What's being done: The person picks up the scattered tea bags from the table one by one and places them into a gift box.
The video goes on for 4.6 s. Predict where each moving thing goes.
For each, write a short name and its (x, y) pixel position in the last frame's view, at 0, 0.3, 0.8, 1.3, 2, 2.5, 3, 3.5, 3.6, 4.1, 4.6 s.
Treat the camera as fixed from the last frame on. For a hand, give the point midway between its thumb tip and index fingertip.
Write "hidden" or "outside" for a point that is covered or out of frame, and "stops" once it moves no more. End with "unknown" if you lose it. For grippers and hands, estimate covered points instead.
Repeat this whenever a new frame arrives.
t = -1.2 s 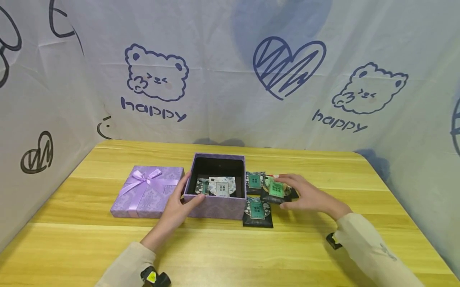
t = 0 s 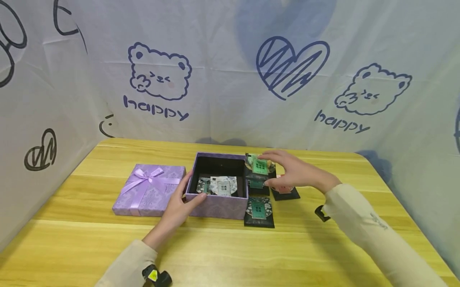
light green tea bag packet: (260, 167) (252, 164) (236, 163) (224, 171) (217, 175) (214, 179) (216, 188) stops
right hand: (258, 168) (251, 165) (236, 164) (224, 172) (217, 175) (214, 177) (218, 173) (234, 162) (238, 161) (259, 163) (270, 173)

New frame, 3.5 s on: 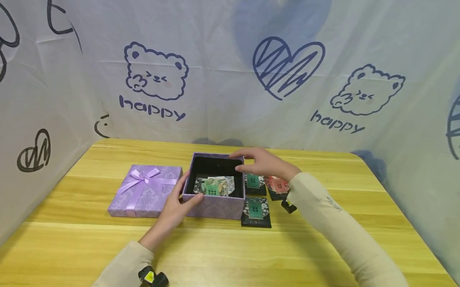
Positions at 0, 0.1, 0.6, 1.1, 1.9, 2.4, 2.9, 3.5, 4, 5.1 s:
red tea bag packet: (278, 187) (278, 187) (278, 187) (278, 187) (278, 186) (278, 185) (278, 184) (278, 182) (275, 181) (268, 167)
right hand: (231, 162) (235, 161) (255, 163) (267, 172) (272, 185) (273, 185) (272, 182) (273, 180) (270, 181) (265, 168)

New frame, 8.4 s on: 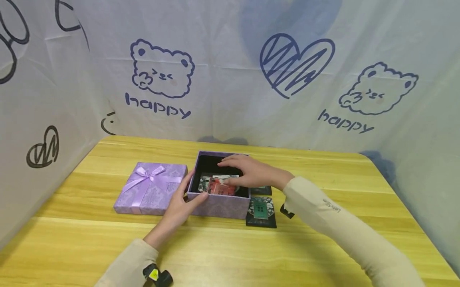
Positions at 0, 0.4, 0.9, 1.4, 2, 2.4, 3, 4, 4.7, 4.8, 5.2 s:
teal and black tea bag packet: (261, 212) (261, 212) (261, 212) (261, 212) (261, 212) (261, 211) (263, 212) (270, 201) (273, 181) (272, 180) (268, 175)
right hand: (221, 172) (233, 172) (247, 178) (257, 198) (259, 208) (259, 209) (260, 209) (267, 198) (270, 181) (270, 179) (266, 174)

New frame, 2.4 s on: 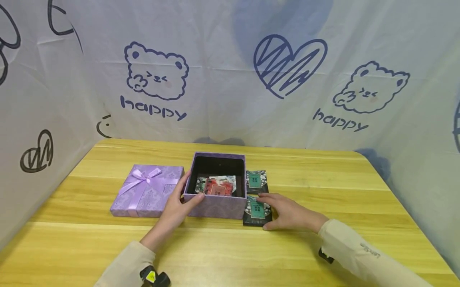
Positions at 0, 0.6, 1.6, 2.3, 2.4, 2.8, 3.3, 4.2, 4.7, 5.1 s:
teal and black tea bag packet: (257, 211) (259, 212) (266, 201) (268, 181) (268, 179) (263, 175) (248, 170) (226, 168) (219, 172) (220, 172)
right hand: (256, 209) (257, 209) (264, 198) (266, 181) (265, 179) (262, 174) (247, 170) (226, 167) (218, 171) (219, 171)

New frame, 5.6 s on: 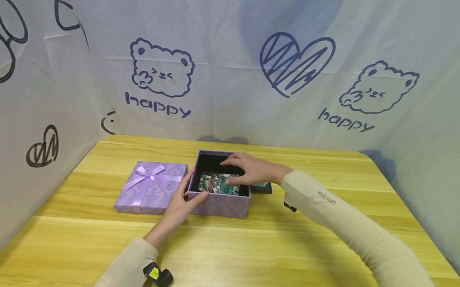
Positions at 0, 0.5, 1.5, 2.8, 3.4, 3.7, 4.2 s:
teal and black tea bag packet: (261, 187) (261, 187) (261, 187) (264, 181) (268, 181) (269, 181) (273, 179)
right hand: (222, 171) (238, 152) (256, 174) (259, 179) (265, 180) (265, 180) (268, 178)

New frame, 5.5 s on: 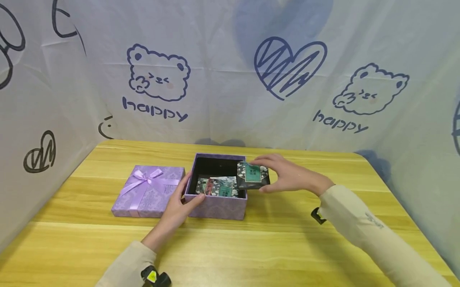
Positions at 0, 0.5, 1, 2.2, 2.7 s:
teal and black tea bag packet: (253, 175) (244, 173) (229, 174) (214, 183) (214, 187)
right hand: (252, 175) (242, 173) (229, 173) (215, 180) (217, 174)

